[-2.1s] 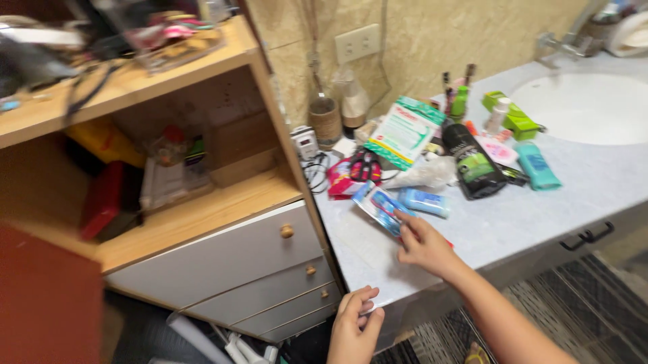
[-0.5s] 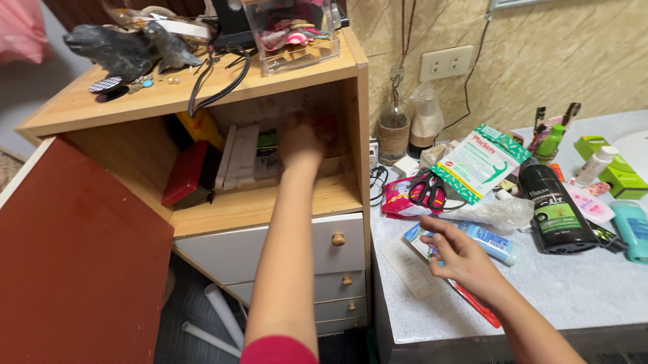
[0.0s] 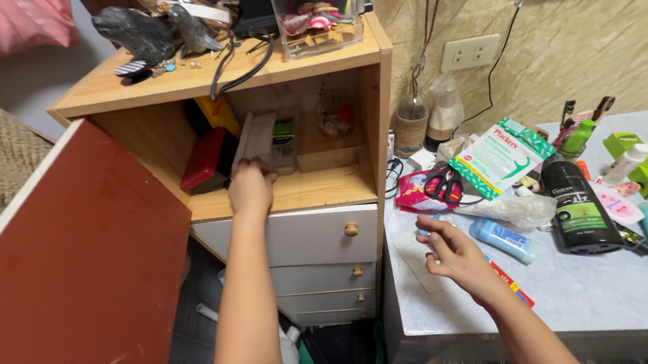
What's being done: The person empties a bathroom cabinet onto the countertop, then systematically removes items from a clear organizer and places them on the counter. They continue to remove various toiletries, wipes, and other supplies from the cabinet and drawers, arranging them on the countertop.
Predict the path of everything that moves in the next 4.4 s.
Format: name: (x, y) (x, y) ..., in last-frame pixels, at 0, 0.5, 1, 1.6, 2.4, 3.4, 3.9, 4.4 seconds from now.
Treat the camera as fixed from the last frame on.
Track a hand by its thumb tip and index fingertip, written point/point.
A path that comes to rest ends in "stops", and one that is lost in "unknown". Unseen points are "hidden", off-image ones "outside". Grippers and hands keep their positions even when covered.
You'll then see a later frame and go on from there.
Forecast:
clear plastic organizer tray: (267, 145) (267, 176) (256, 217) (430, 278) outside outside outside outside
long white box: (243, 142) (243, 142) (243, 142) (243, 142) (243, 142) outside outside outside
left hand: (276, 175)/(268, 171) (274, 211)/(268, 209) (275, 267)/(266, 261) (395, 317)/(364, 278) outside outside outside outside
right hand: (432, 236)/(418, 224) (317, 234)/(311, 221) (291, 245)/(305, 206) (481, 303)/(460, 257) outside outside outside outside

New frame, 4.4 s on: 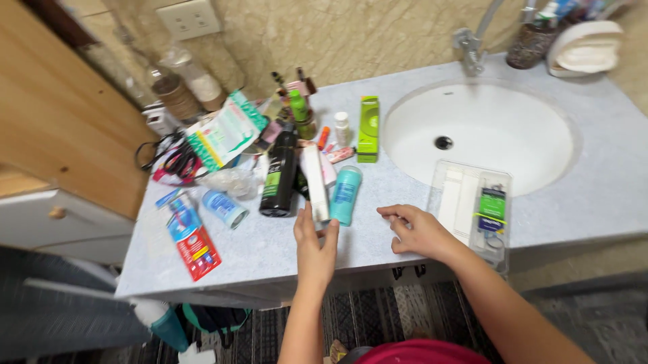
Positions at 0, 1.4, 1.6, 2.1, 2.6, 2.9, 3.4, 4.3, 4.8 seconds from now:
clear plastic organizer tray: (469, 214) (469, 205) (462, 207) (468, 210) (476, 214) (468, 209) (454, 209) (347, 206) (108, 286)
long white box: (451, 200) (320, 153) (305, 171) stops
long white box: (467, 204) (467, 204) (467, 204) (457, 204) (295, 160) (294, 150) stops
green and navy DenTek pack: (492, 212) (492, 212) (492, 212) (492, 212) (492, 212) (492, 212) (484, 206) (361, 194) (361, 194)
left hand: (334, 221)/(306, 204) (348, 173)/(322, 151) (431, 204)/(424, 187) (456, 222)/(443, 189) (335, 170)/(320, 151) (475, 229)/(465, 202) (480, 223)/(461, 201) (327, 251)/(302, 231) (97, 362)/(82, 345)
right hand: (391, 223)/(381, 213) (456, 213)/(453, 189) (472, 204)/(471, 185) (489, 221)/(488, 201) (488, 211)/(488, 192) (503, 238)/(520, 205) (493, 235)/(501, 211) (383, 202)/(381, 182) (144, 278)/(146, 242)

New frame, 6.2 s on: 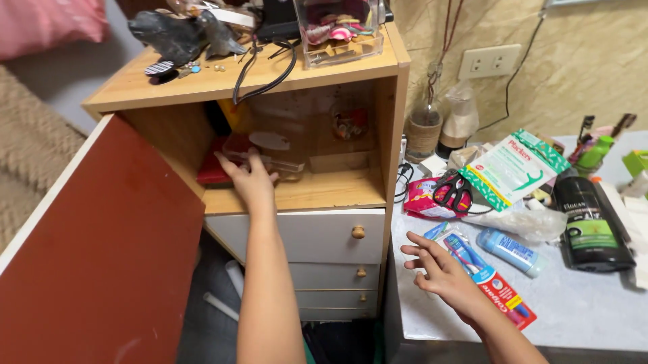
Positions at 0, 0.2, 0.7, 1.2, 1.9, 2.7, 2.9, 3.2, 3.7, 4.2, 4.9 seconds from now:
Colgate toothbrush pack: (484, 276) (484, 276) (484, 276) (484, 276) (484, 276) (484, 276) (485, 273) (471, 274) (457, 272) (482, 272) (457, 254)
clear plastic organizer tray: (264, 154) (284, 151) (284, 151) (284, 151) (284, 151) (284, 151) (284, 151) (284, 151) (284, 151) hidden hidden
Plackers floss pick bag: (513, 169) (513, 169) (513, 169) (513, 169) (599, 203) (572, 180) (593, 187) (593, 187) (570, 192) (567, 201) (544, 206)
light blue deodorant stick: (509, 252) (509, 252) (509, 252) (509, 252) (509, 252) (509, 252) (509, 252) (508, 257) (507, 290) stops
black shampoo bottle: (589, 222) (589, 222) (589, 222) (589, 222) (589, 222) (589, 222) (589, 222) (589, 222) (589, 222) (581, 236) (569, 258)
white roll in clear plastic wrap: (521, 221) (521, 221) (521, 221) (521, 221) (521, 221) (521, 221) (530, 240) (522, 229) (519, 216) (545, 249) (518, 252)
pink wipes packet: (427, 198) (427, 198) (427, 198) (427, 198) (427, 198) (444, 184) (439, 188) stops
left hand: (253, 152)/(217, 154) (274, 147)/(229, 148) (433, 223)/(421, 209) (550, 214)/(507, 186) (575, 251)/(555, 227) (478, 217)/(459, 185) (502, 238)/(476, 207) (521, 269)/(484, 239) (498, 266)/(455, 239) (518, 262)/(481, 229) (518, 252)/(492, 227)
right hand: (419, 256)/(408, 238) (430, 257)/(421, 240) (508, 236)/(495, 221) (603, 238)/(611, 205) (575, 226)/(571, 189) (519, 218)/(504, 195) (522, 229)/(510, 205) (539, 260)/(509, 228) (539, 221)/(540, 196) (577, 220)/(588, 196) (552, 242)/(563, 203)

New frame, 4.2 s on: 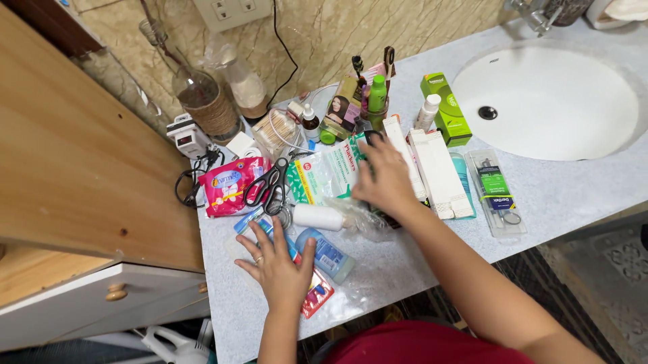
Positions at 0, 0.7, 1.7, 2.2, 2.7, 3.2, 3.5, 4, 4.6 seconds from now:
Colgate toothbrush pack: (289, 261) (255, 256) stops
Plackers floss pick bag: (329, 172) (314, 181) (323, 200) (316, 190) stops
black-handled scissors: (268, 186) (268, 186) (265, 169) (263, 183) (391, 123) (410, 60) (395, 74) (398, 69) (398, 69)
black shampoo bottle: (371, 199) (350, 220) (340, 242) stops
white roll in clear plastic wrap: (336, 217) (310, 233) (307, 221) stops
small white bottle: (427, 112) (427, 112) (427, 112) (427, 112) (427, 112) (427, 112) (427, 112) (419, 103) (409, 91)
left hand: (313, 242)/(275, 219) (312, 231)/(288, 210) (275, 186)/(260, 165) (270, 209)/(261, 188) (380, 167)/(367, 135) (354, 182)/(348, 170) (363, 181)/(357, 171) (371, 165)/(365, 154) (360, 168)/(355, 157)
right hand: (357, 179)/(362, 150) (337, 211)/(341, 166) (361, 177)/(356, 164) (358, 169)/(352, 155) (415, 143)/(411, 137) (418, 61)/(412, 51) (400, 71)/(391, 56) (413, 116)/(406, 72) (398, 90)/(397, 77)

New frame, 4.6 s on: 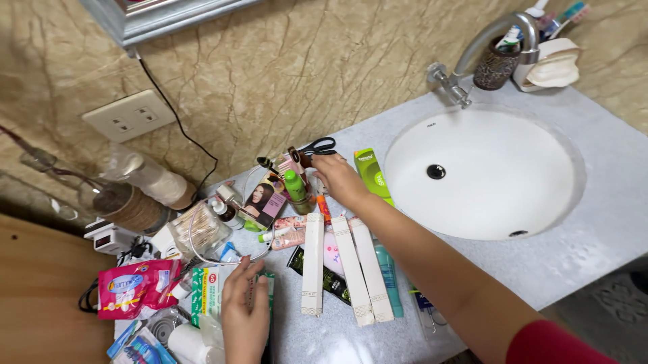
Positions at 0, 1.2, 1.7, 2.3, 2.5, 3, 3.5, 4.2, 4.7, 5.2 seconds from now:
Plackers floss pick bag: (218, 293) (202, 328) (189, 350) (182, 360) (176, 355) (174, 298) (167, 317) (167, 317) (188, 294) (172, 324)
light blue deodorant stick: outside outside outside outside outside outside outside (164, 348) (160, 330) (160, 330)
white roll in clear plastic wrap: (194, 344) (194, 344) (194, 344) (194, 344) (194, 344) (194, 344) (194, 344) (194, 344) (216, 338) (208, 363)
left hand: (262, 278)/(259, 263) (239, 355)/(221, 321) outside (211, 353)/(162, 334) (188, 356)/(160, 327) outside outside (161, 362)/(148, 341) (226, 324)/(204, 306) (191, 344)/(165, 332)
right hand: (315, 174)/(313, 161) (226, 320)/(220, 273) (230, 322)/(200, 317) outside/(178, 329) outside/(187, 353) (231, 288)/(217, 246) (310, 262)/(307, 243) (321, 259)/(315, 244) (259, 298)/(268, 274) (272, 274)/(273, 240)

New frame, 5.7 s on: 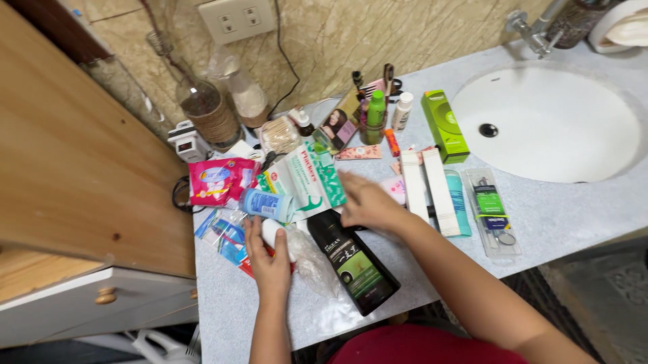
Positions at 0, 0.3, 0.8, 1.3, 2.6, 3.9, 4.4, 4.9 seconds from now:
long white box: (440, 191) (439, 196) (403, 200) (403, 200) (398, 172) (343, 182) stops
long white box: (414, 189) (409, 204) (370, 205) (370, 205) (365, 189) (338, 189) stops
black shampoo bottle: (352, 263) (352, 263) (352, 263) (352, 263) (346, 265) (349, 235) stops
lime green carton: (444, 125) (444, 125) (440, 121) (416, 113) (416, 113) (416, 113) hidden hidden
white cabinet door with wooden knob: (76, 303) (76, 303) (76, 303) (76, 303) (76, 303) (20, 327) outside outside
left hand: (280, 232)/(257, 217) (279, 231)/(259, 214) (278, 233)/(261, 218) (269, 234)/(254, 220) (355, 284)/(339, 251) (107, 288)/(93, 288) outside (131, 256)/(106, 253)
right hand: (343, 209)/(337, 179) (388, 191)/(399, 157) (426, 159)/(444, 129) (459, 165)/(476, 135) (369, 200)/(350, 178) (249, 256)/(242, 243) (223, 260)/(217, 247) (220, 268)/(213, 255)

